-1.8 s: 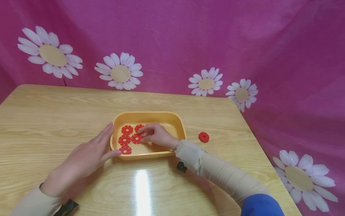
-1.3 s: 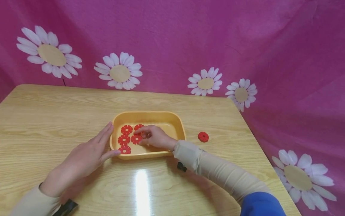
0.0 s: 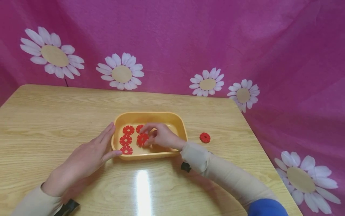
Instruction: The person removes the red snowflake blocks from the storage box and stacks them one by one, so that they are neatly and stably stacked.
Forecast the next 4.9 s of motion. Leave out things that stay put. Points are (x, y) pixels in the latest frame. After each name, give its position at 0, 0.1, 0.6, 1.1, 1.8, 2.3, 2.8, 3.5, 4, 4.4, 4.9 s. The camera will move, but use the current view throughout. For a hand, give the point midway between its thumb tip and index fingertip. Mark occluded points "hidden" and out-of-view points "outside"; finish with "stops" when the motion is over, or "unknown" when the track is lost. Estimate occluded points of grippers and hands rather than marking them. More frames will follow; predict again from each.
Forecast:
red snowflake block: (143, 139) (146, 136) (176, 120) (202, 129) (206, 135) stops
right hand: (146, 137) (149, 134) (178, 119) (202, 126) (207, 133) (204, 126) (176, 122) (151, 125) (144, 128) (146, 131) (146, 134)

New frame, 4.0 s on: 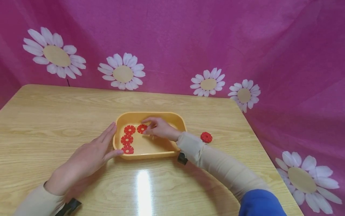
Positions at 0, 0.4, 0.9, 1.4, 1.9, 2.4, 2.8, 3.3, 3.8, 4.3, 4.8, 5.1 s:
red snowflake block: (142, 129) (143, 131) (143, 135) (144, 137) (161, 126) (193, 123) (206, 133) (206, 136) stops
right hand: (145, 128) (147, 131) (147, 134) (148, 135) (166, 125) (195, 122) (207, 131) (209, 133) (203, 127) (176, 126) (145, 138) (137, 144)

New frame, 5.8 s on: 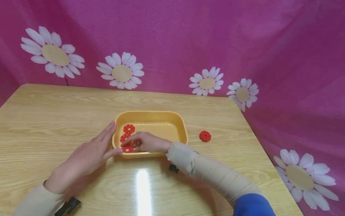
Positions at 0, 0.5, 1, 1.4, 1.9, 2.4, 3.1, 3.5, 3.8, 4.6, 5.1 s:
red snowflake block: (127, 149) (131, 149) (131, 148) (147, 131) (187, 120) (206, 132) stops
right hand: (132, 147) (135, 146) (134, 145) (150, 131) (188, 119) (206, 129) (207, 128) (193, 120) (172, 121) (137, 134) (130, 139)

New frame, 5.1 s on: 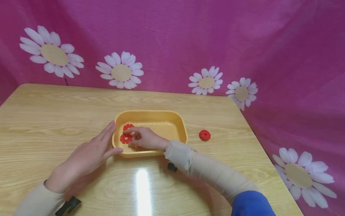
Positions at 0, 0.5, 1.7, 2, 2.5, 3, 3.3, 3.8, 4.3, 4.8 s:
red snowflake block: (126, 139) (128, 140) (141, 136) (159, 124) (187, 123) (207, 131) (207, 133) (204, 134) stops
right hand: (129, 138) (130, 140) (143, 135) (160, 124) (187, 122) (206, 128) (207, 130) (206, 128) (184, 122) (150, 125)

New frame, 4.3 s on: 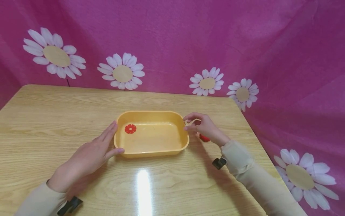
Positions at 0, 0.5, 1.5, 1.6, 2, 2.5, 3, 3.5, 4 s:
red snowflake block: (130, 128) (130, 128) (130, 130) (131, 131) (131, 136) (134, 139) (164, 126) (200, 121) (206, 132)
right hand: (185, 123) (151, 126) (134, 129) (135, 131) (135, 134) (138, 137) (167, 125) (200, 121) (206, 129)

